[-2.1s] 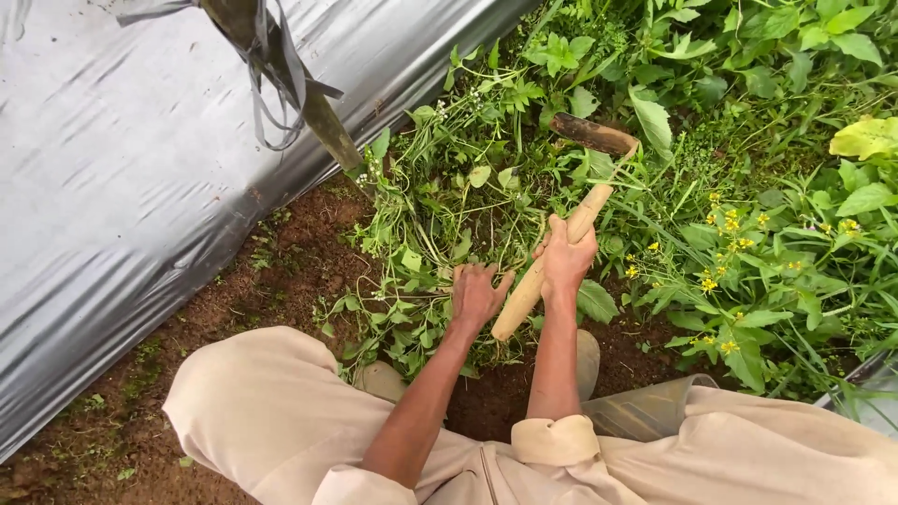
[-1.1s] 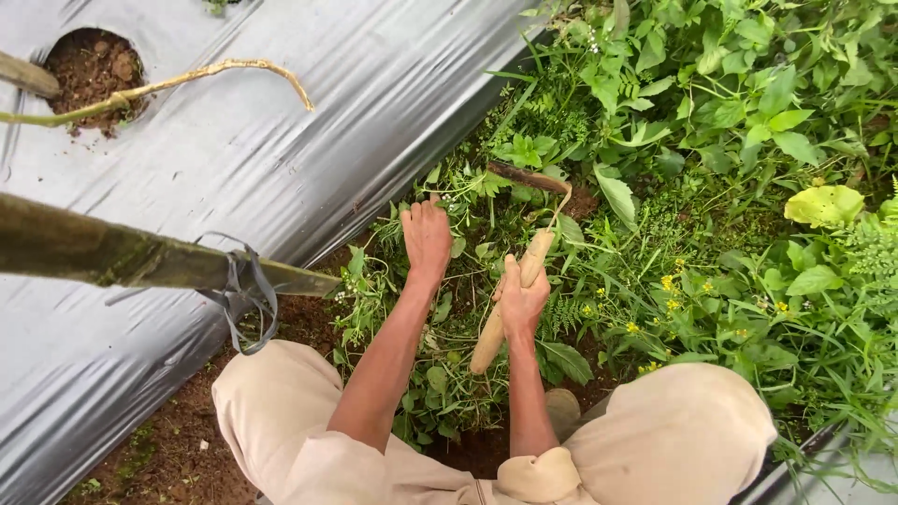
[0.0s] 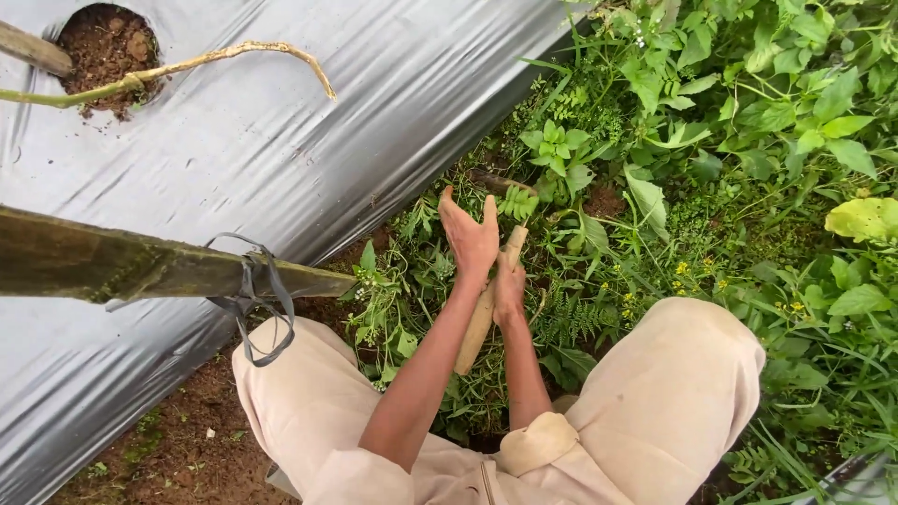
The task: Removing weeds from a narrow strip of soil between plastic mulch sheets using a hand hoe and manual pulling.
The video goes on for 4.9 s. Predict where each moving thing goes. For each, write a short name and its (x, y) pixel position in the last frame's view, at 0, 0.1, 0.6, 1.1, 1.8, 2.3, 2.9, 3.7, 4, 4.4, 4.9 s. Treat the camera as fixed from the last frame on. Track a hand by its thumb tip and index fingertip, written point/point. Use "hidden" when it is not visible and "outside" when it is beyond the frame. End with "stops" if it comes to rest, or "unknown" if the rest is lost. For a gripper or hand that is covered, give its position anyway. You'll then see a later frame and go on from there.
hand hoe with wooden handle: (511, 252) (511, 251) (502, 251) (515, 251) (492, 261) (515, 259) (538, 267) (537, 246) (503, 264) (523, 261) (485, 265)
handful of small weeds: hidden hidden hidden hidden hidden hidden hidden hidden hidden (432, 230) (414, 226)
left hand: (491, 201)/(451, 188) (487, 191)/(451, 195) (462, 196)/(461, 202) (460, 204)/(462, 206) (461, 212)/(464, 214) (458, 249)/(467, 260) (478, 207)/(443, 213) (460, 219)/(474, 235) (471, 253)/(479, 264) (443, 225)/(431, 236) (423, 221)/(422, 226)
right hand: (496, 252)/(491, 265) (489, 254)/(487, 266) (486, 258)/(483, 267) (495, 262)/(490, 269) (478, 277)/(489, 275) (500, 268)/(498, 275) (515, 270)/(513, 279) (512, 249)/(511, 257) (490, 283)/(498, 279) (502, 273)/(502, 278) (464, 273)/(465, 284)

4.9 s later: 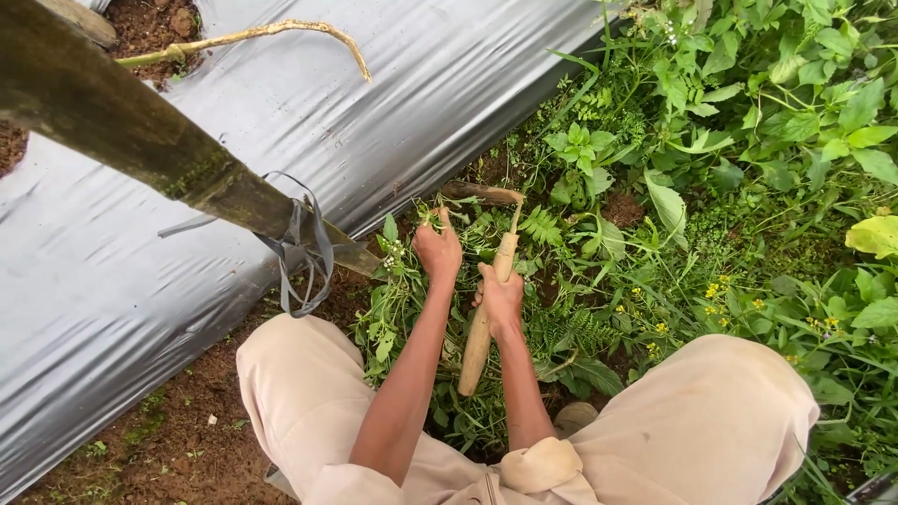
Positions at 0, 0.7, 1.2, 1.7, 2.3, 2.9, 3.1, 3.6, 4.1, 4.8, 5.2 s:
hand hoe with wooden handle: (504, 260) (495, 261) (525, 265) (530, 271) (523, 264) (498, 256) (510, 258) (510, 259) (546, 266) (549, 271) (533, 266)
pile of pulled green weeds: (421, 325) (421, 325) (421, 325) (421, 325) (421, 325) (421, 325) (421, 325) (421, 325) (440, 335) (431, 331) (431, 331)
handful of small weeds: (432, 219) (429, 224) (439, 246) (436, 210) (429, 217) (434, 217) (430, 218) (452, 242) (455, 286) hidden hidden
left hand: (442, 215)/(440, 220) (439, 223)/(445, 225) (446, 243)/(448, 246) (445, 209)/(426, 214) (443, 225)/(427, 220) (450, 222)/(435, 228) (448, 214)/(434, 229) (458, 243)/(469, 257) (496, 305)/(470, 304) (459, 207)/(427, 228) (444, 226)/(456, 239)
right hand: (482, 266)/(482, 277) (471, 267)/(471, 278) (496, 265)/(495, 274) (500, 272)/(503, 279) (499, 271)/(500, 279) (478, 266)/(478, 276) (486, 266)/(484, 276) (490, 269)/(490, 281) (521, 271)/(520, 278) (521, 276)/(521, 286) (508, 274)/(509, 283)

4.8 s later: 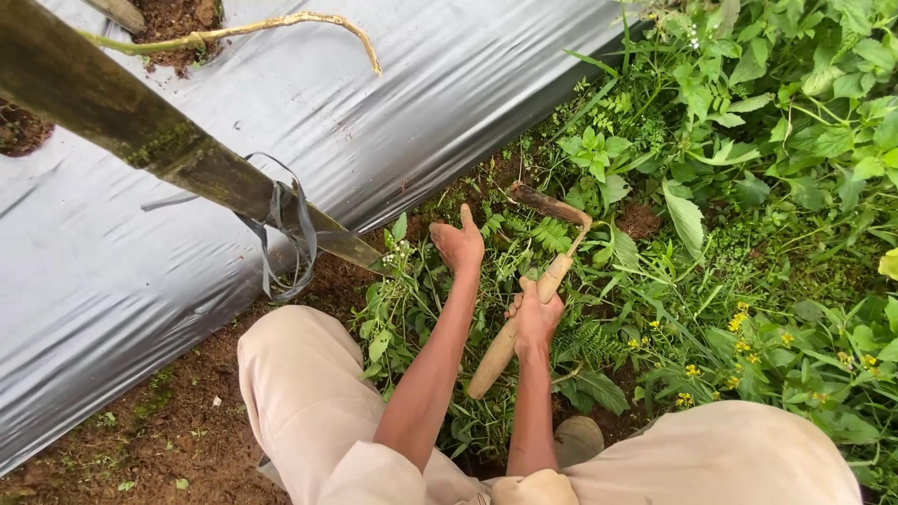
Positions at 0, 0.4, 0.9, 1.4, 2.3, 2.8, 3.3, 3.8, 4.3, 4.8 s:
hand hoe with wooden handle: (551, 278) (536, 272) (550, 278) (516, 286) (545, 276) (523, 267) (555, 288) (584, 290) (546, 297) (555, 279)
pile of pulled green weeds: (428, 330) (428, 330) (436, 333) (443, 350) (443, 374) (436, 379) (437, 382) (448, 368) stops
left hand: (465, 207)/(433, 227) (450, 226)/(462, 240) (494, 317)/(490, 321) (497, 309)/(492, 303) (510, 334)/(502, 317) (504, 331)/(490, 315) (502, 321)/(490, 307) (506, 260)/(498, 240) (496, 254)/(493, 242) (465, 258)/(463, 254)
right hand: (523, 281)/(522, 291) (510, 278)/(510, 288) (528, 285)/(526, 294) (507, 304)/(511, 304) (530, 295)/(539, 285) (510, 285)/(514, 284) (536, 304)/(539, 303) (557, 296)/(569, 299) (528, 305)/(535, 309) (537, 289)/(544, 288)

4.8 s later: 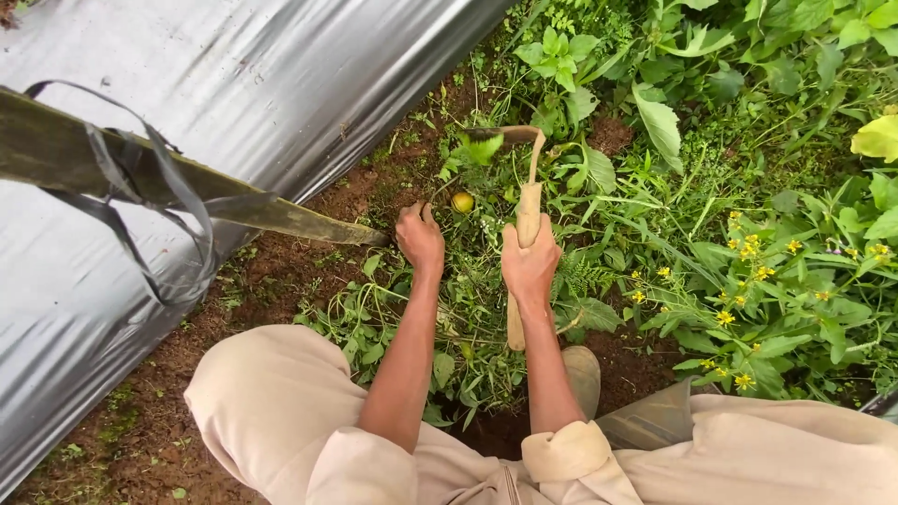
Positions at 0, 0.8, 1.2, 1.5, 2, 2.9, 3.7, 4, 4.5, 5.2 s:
hand hoe with wooden handle: (529, 216) (490, 222) (506, 209) (503, 217) (501, 224) (485, 242) (487, 216) (528, 273) (570, 227) (554, 246)
pile of pulled green weeds: (428, 331) (428, 331) (428, 331) (428, 331) (428, 331) (431, 335) (452, 338) stops
left hand: (429, 210)/(426, 206) (448, 204)/(425, 204) (469, 211)/(437, 205) (450, 225)/(436, 216) (444, 230)/(437, 226) (455, 279)/(440, 265) (390, 279)/(369, 251) (449, 272)/(423, 232) (468, 235)/(475, 235) (476, 273)/(449, 222)
right hand: (511, 230)/(518, 227) (482, 245)/(490, 235) (490, 229)/(500, 214) (491, 237)/(505, 221) (487, 248)/(499, 235) (481, 271)/(490, 257) (485, 238)/(497, 229) (528, 316)/(532, 289) (567, 270)/(577, 268) (556, 276)/(569, 273)

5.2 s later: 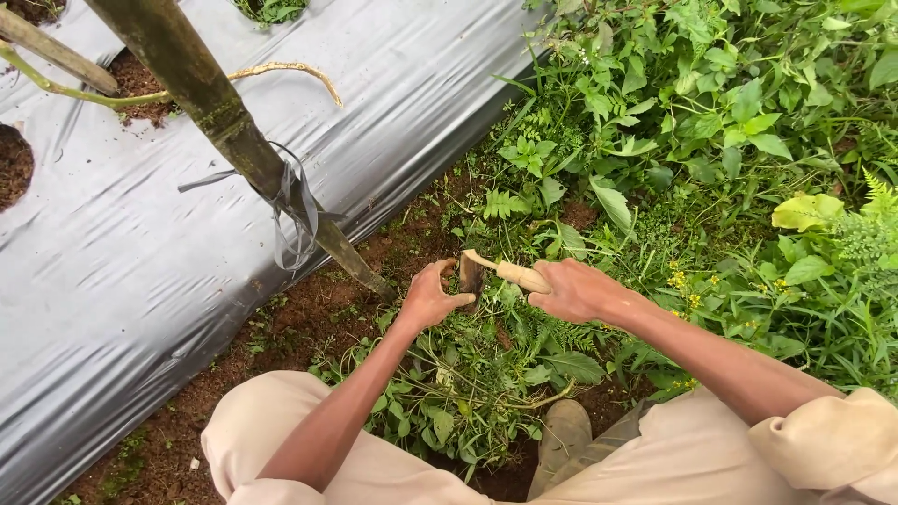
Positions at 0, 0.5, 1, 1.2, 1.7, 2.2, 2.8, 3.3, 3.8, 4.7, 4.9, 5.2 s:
hand hoe with wooden handle: (530, 279) (516, 270) (534, 255) (542, 248) (534, 260) (522, 272) (531, 260) (534, 258) (520, 278) stops
left hand: (469, 303)/(448, 266) (462, 261)/(462, 270) (457, 266)/(453, 264) (451, 268)/(448, 262) (464, 266)/(437, 255) (468, 267)/(451, 249) (457, 273)/(445, 255) (452, 263)/(439, 242) (460, 257)/(447, 230) (464, 262)/(452, 266) (458, 271)/(442, 276) (447, 285)/(429, 290)
right hand: (531, 298)/(543, 298) (511, 299)/(526, 298) (527, 277)/(530, 277) (527, 269)/(531, 270) (521, 278)/(526, 279) (510, 292)/(521, 292) (517, 276)/(527, 278) (520, 277)/(527, 279) (512, 297)/(513, 296) (515, 294)/(519, 297) stops

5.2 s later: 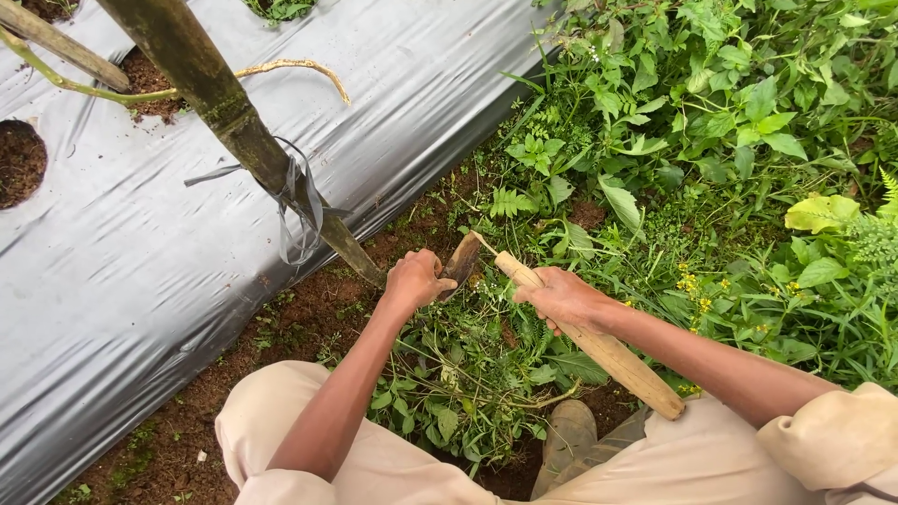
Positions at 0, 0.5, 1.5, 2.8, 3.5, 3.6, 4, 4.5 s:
left hand: (451, 285)/(433, 289) (453, 295)/(439, 294) (470, 254)/(465, 259) (466, 249)/(460, 243) (467, 250)/(465, 245) (467, 250)/(465, 246) (467, 245)/(467, 240) (477, 266)/(467, 231)

